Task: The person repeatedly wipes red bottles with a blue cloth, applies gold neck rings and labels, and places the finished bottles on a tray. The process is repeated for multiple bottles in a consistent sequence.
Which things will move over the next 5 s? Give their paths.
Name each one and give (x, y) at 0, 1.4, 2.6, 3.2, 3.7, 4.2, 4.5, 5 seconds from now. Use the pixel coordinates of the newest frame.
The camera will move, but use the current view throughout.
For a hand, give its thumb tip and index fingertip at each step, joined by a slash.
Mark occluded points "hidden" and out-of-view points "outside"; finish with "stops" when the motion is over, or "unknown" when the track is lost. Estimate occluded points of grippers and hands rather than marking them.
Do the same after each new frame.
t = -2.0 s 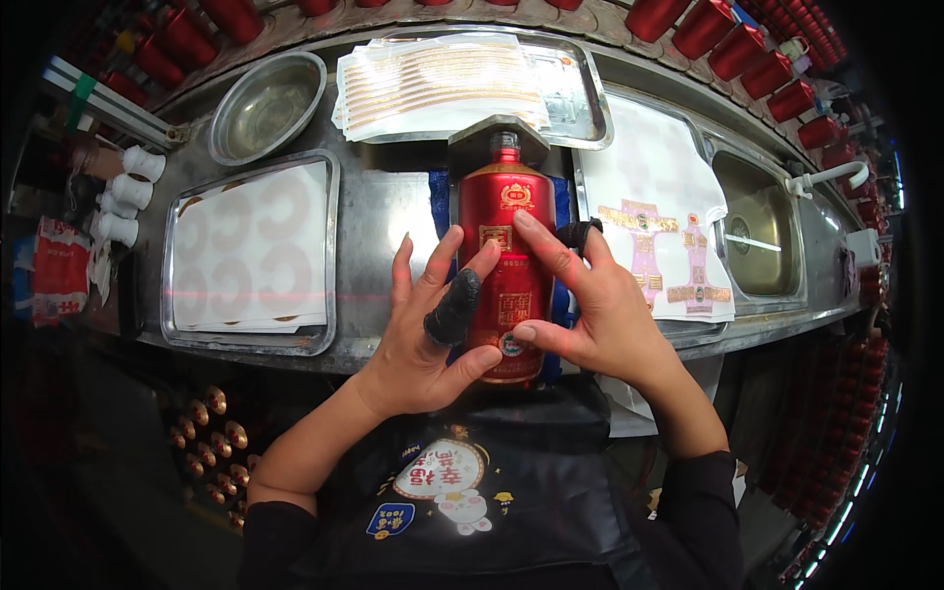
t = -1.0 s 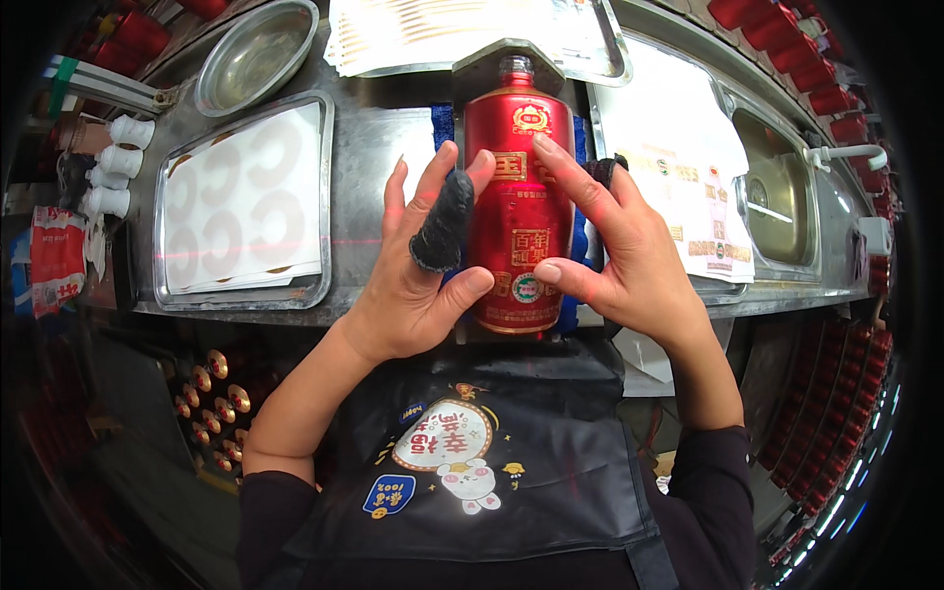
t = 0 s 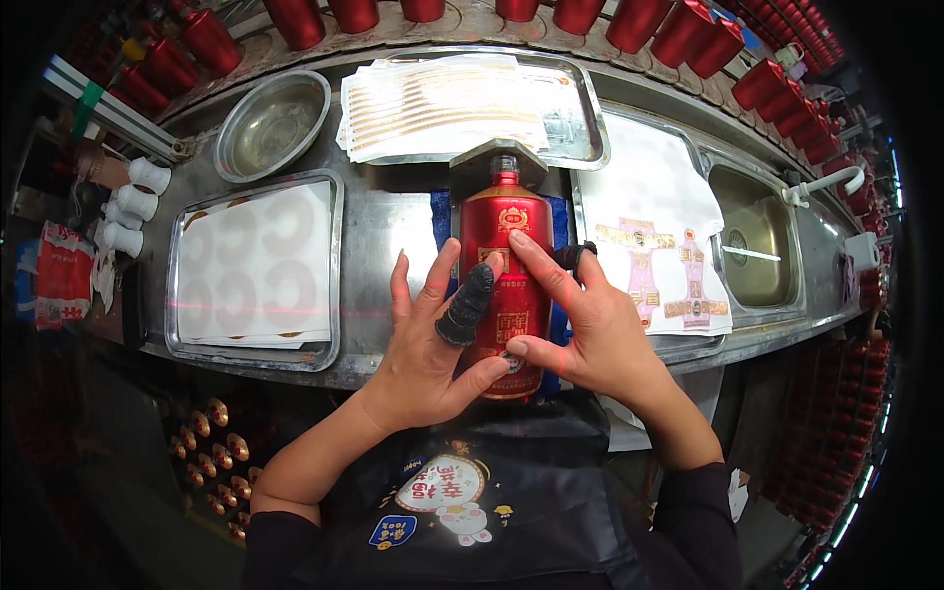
dark blue scraper: (574, 258) hidden (646, 292) (551, 190) (559, 285) (565, 229) (506, 419) (533, 366)
right hand: (515, 348)/(516, 238) (523, 341)/(531, 231) (677, 228)/(636, 215) (537, 206)/(536, 170) (534, 245)/(548, 206) (551, 230)/(557, 212) (522, 441)/(532, 443) (527, 352)/(516, 342)

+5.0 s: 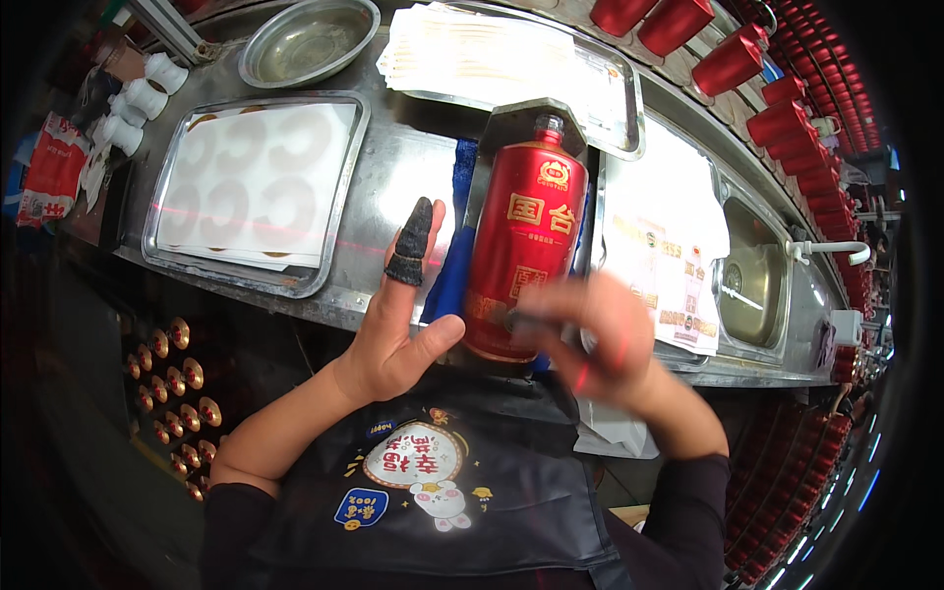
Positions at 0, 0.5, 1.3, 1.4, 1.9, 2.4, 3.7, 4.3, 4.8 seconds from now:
dark blue scraper: (543, 324) (535, 358) (579, 308) (574, 332) (550, 344) (515, 349) (601, 178) (551, 328) (520, 346)
left hand: (460, 327)/(431, 215) (496, 347)/(481, 213) (496, 347)/(489, 216) (495, 344)/(490, 214) (515, 337)/(507, 231) (512, 337)/(497, 237) (509, 350)/(485, 238) (494, 365)/(445, 230) (483, 361)/(452, 231)
right hand: (537, 310)/(533, 293) (521, 367)/(555, 341) (578, 307)/(592, 307) (572, 311)/(590, 306) (529, 344)/(550, 340) (508, 353)/(512, 339) (587, 201)/(605, 199) (538, 322)/(556, 322) (531, 345)/(537, 337)

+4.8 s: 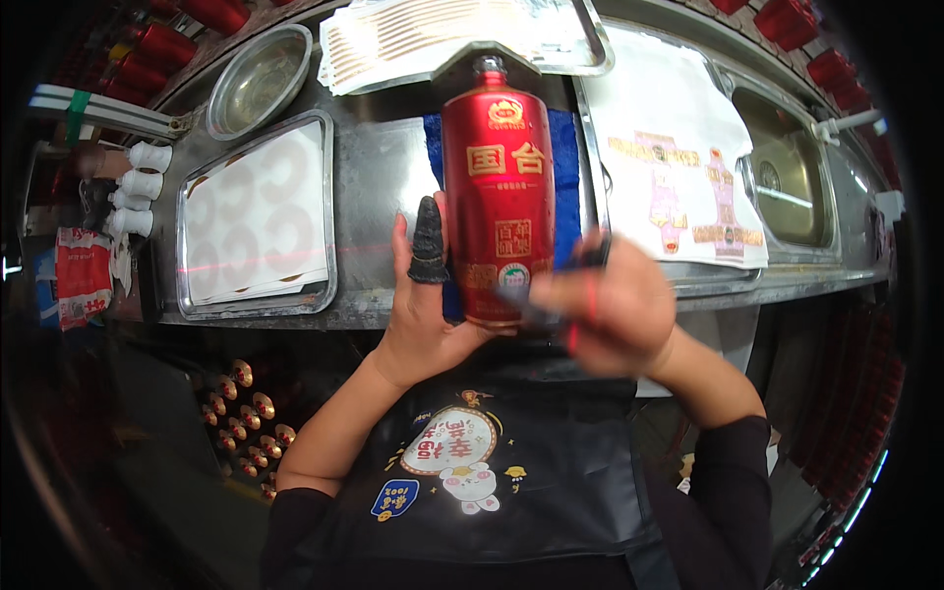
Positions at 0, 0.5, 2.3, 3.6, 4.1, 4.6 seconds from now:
red bottle with gold lettering: (499, 198) (487, 197) (534, 189) (435, 548) hidden hidden
dark blue scraper: (531, 302) (528, 302) hidden hidden hidden (581, 247)
left hand: (513, 328)/(438, 204) (508, 318)/(447, 207) (494, 48)/(481, 65) (433, 560)/(438, 564) (398, 564)/(414, 565) (187, 83)/(178, 94)
right hand: (548, 299)/(542, 289) (534, 305)/(555, 293) (562, 280)/(589, 187) (330, 293)/(247, 305) (367, 313)/(297, 265) (532, 205)/(512, 119)

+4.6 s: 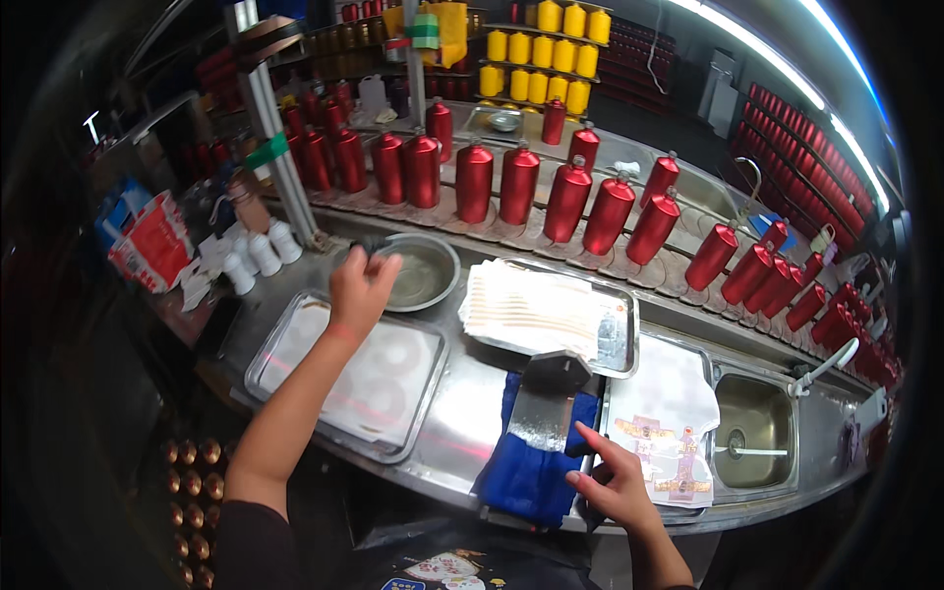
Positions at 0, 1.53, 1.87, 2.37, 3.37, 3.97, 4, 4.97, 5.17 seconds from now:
dark blue scraper: (590, 509) hidden hidden hidden hidden hidden hidden (849, 458) (843, 466)
plain red bottle: hidden (495, 492) (493, 555) (453, 475) (481, 545) (318, 495) stops
translucent white cover sheet: (354, 372) (354, 372) (354, 372) (354, 372) (227, 421) (205, 283) (205, 269) (814, 397) (815, 514)
left hand: (399, 257)/(383, 254) (314, 287)/(438, 313) (196, 357)/(325, 330) (544, 511)/(383, 387) (235, 568)/(239, 523) (79, 131)/(76, 126) (82, 106)/(81, 99) (134, 369)/(112, 350) (123, 377)/(101, 358)
right hand: (571, 479)/(582, 426) outside/(703, 455) unknown

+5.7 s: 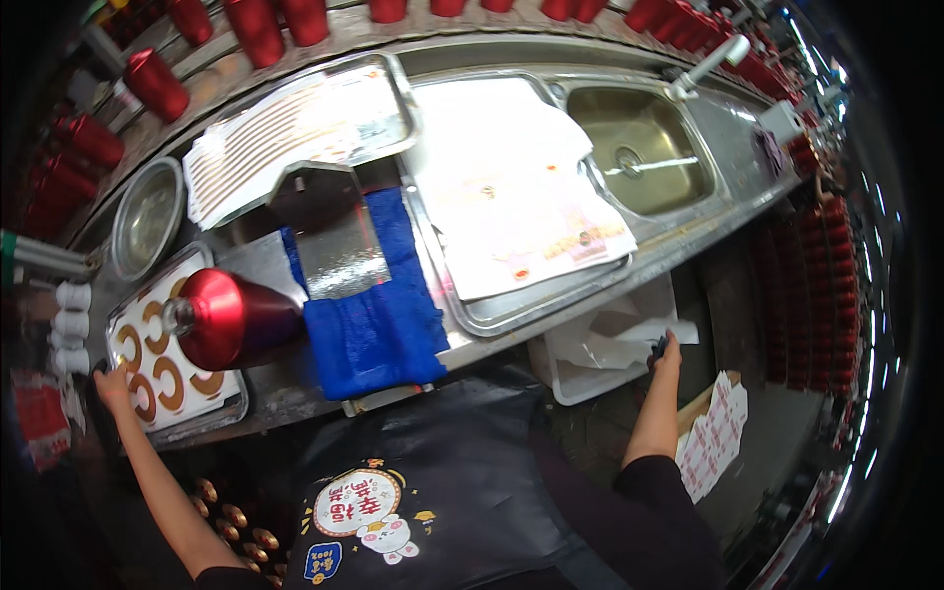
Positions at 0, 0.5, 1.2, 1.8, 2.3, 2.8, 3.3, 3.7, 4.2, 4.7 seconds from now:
dark blue scraper: (703, 252) (680, 265) (267, 454) hidden hidden hidden hidden hidden hidden hidden
gold C-shaped neck ring: (128, 347) (118, 352) (162, 451) (268, 335) (260, 320) (266, 316) (260, 328) stops
left hand: (118, 358)/(102, 367) (116, 357)/(114, 363) (153, 431)/(130, 414) (219, 388)/(185, 362) (218, 367)/(179, 332) (224, 364)/(191, 308) (217, 363)/(191, 309) (222, 365)/(190, 308) (221, 361)/(192, 310) (228, 365)/(192, 309)
right hand: (671, 326)/(667, 335) (699, 215)/(710, 188) (210, 425)/(212, 406) (290, 341)/(256, 313) (250, 315)/(234, 260) (250, 324)/(232, 266) (251, 335)/(232, 271) (245, 317)/(225, 271) (251, 322)/(232, 270) (250, 324)/(231, 274)

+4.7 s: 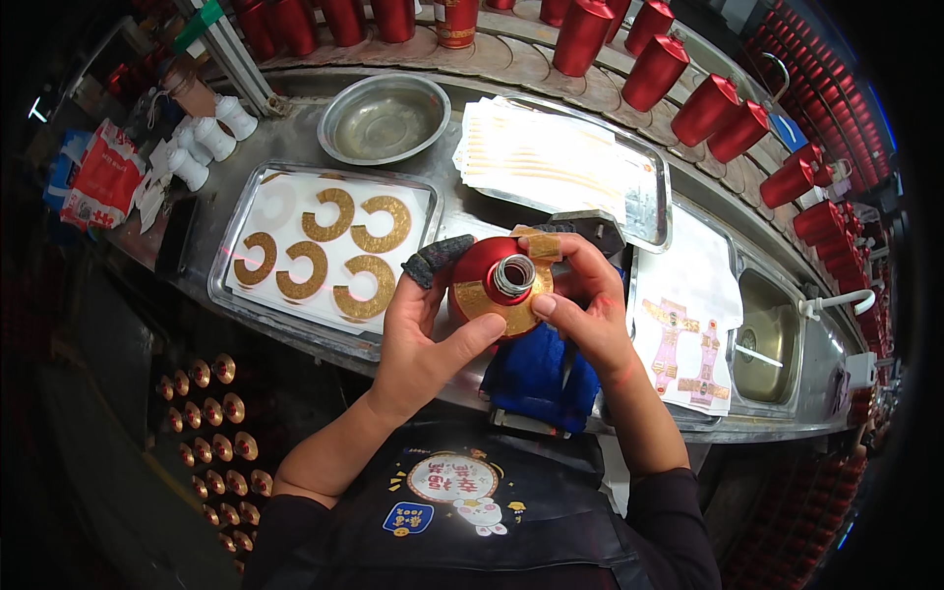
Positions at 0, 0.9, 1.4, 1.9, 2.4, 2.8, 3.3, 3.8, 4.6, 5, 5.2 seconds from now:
dark blue scraper: hidden hidden hidden (567, 329) (568, 342) (561, 336) (566, 360) (565, 366) (562, 375) (567, 367) (572, 362)
plain red bottle: (496, 286) (506, 286) (503, 282) (496, 276) (484, 282) (491, 289) (483, 304) (486, 305) stops
gold C-shaped neck ring: (513, 310) (519, 310) (523, 302) (511, 285) (495, 295) (502, 298) (495, 318) (496, 320) (508, 323) stops
left hand: (494, 318)/(471, 243) (499, 358)/(477, 297) (510, 366)/(474, 328) (539, 339)/(512, 326) (514, 351)/(493, 333) (523, 328)/(472, 251) (501, 366)/(485, 258) (498, 374)/(482, 249) (491, 324)/(492, 254) (497, 328)/(495, 251) (500, 325)/(479, 263)
right hand: (532, 300)/(532, 248) (534, 307)/(535, 247) (531, 299)/(536, 242) (539, 250)/(529, 240) (525, 279)/(526, 245) (525, 276)/(519, 238) (521, 295)/(517, 254) (517, 308)/(522, 260) (521, 312)/(523, 256) (538, 286)/(530, 242) (558, 276)/(527, 259)

